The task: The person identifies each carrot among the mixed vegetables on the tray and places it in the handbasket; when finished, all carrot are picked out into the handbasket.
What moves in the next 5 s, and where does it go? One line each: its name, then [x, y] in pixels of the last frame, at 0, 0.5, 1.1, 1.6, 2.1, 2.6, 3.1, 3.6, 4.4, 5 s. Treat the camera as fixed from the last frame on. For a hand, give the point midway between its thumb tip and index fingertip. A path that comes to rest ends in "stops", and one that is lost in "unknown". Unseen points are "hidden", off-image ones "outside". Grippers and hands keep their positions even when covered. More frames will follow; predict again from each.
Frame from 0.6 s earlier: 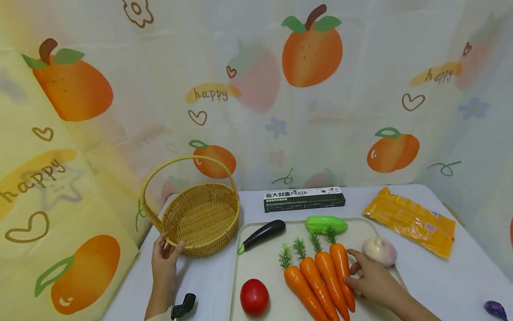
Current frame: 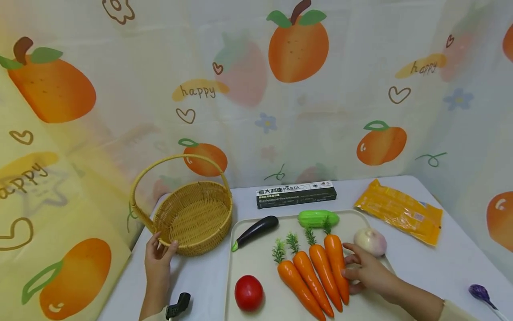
orange carrot with green top: [337, 264] [320, 239] [297, 234] [271, 222] [241, 219] [211, 222] [187, 212] [186, 212] [185, 227] [193, 225]
right hand: [335, 256] [318, 236] [295, 230] [269, 219] [239, 217] [209, 220] [187, 210] [184, 211] [185, 224] [194, 217]

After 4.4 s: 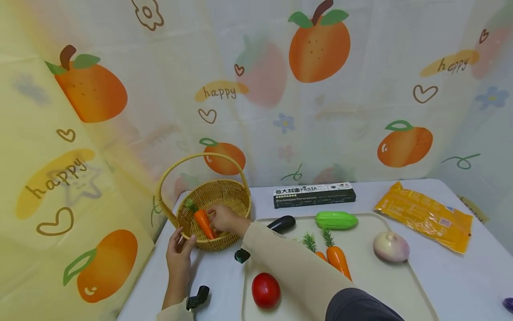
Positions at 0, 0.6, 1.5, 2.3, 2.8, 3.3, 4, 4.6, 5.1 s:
orange carrot with green top: [339, 263] [339, 263] [339, 263] [339, 263] [344, 277] [344, 274] [314, 255] [281, 239] [258, 225]
right hand: [205, 220] [214, 213] [280, 235] [332, 254] [335, 262] [336, 263] [306, 243] [273, 232] [251, 217]

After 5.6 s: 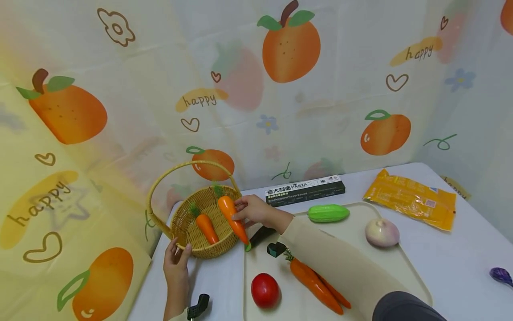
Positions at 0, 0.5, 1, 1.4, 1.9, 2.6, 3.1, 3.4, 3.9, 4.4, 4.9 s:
orange carrot with green top: [232, 218] [219, 205] [209, 216] [208, 221] [215, 223] [209, 226] stops
orange carrot with green top: [337, 295] [337, 295] [337, 295] [337, 295] [337, 295] [337, 295] [337, 295] [337, 295] [315, 278] [314, 280] [295, 265]
right hand: [227, 210] [217, 201] [209, 211] [210, 215] [208, 215] [246, 216] [290, 231] [306, 243] [311, 255] [309, 261] [291, 248]

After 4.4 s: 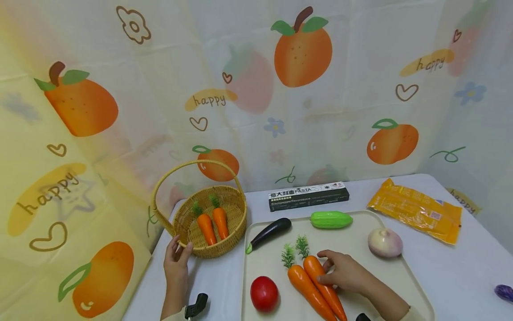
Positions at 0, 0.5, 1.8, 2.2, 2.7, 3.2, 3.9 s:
orange carrot with green top: [322, 284] [305, 266] [235, 215] [217, 208] [212, 216] [214, 219] [225, 222]
right hand: [311, 267] [293, 252] [227, 205] [212, 196] [209, 209] [211, 211] [218, 208]

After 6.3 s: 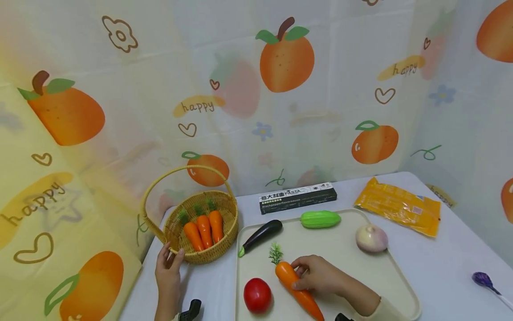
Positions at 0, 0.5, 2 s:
orange carrot with green top: [297, 288] [265, 257] [217, 205]
right hand: [284, 276] [255, 247] [210, 195]

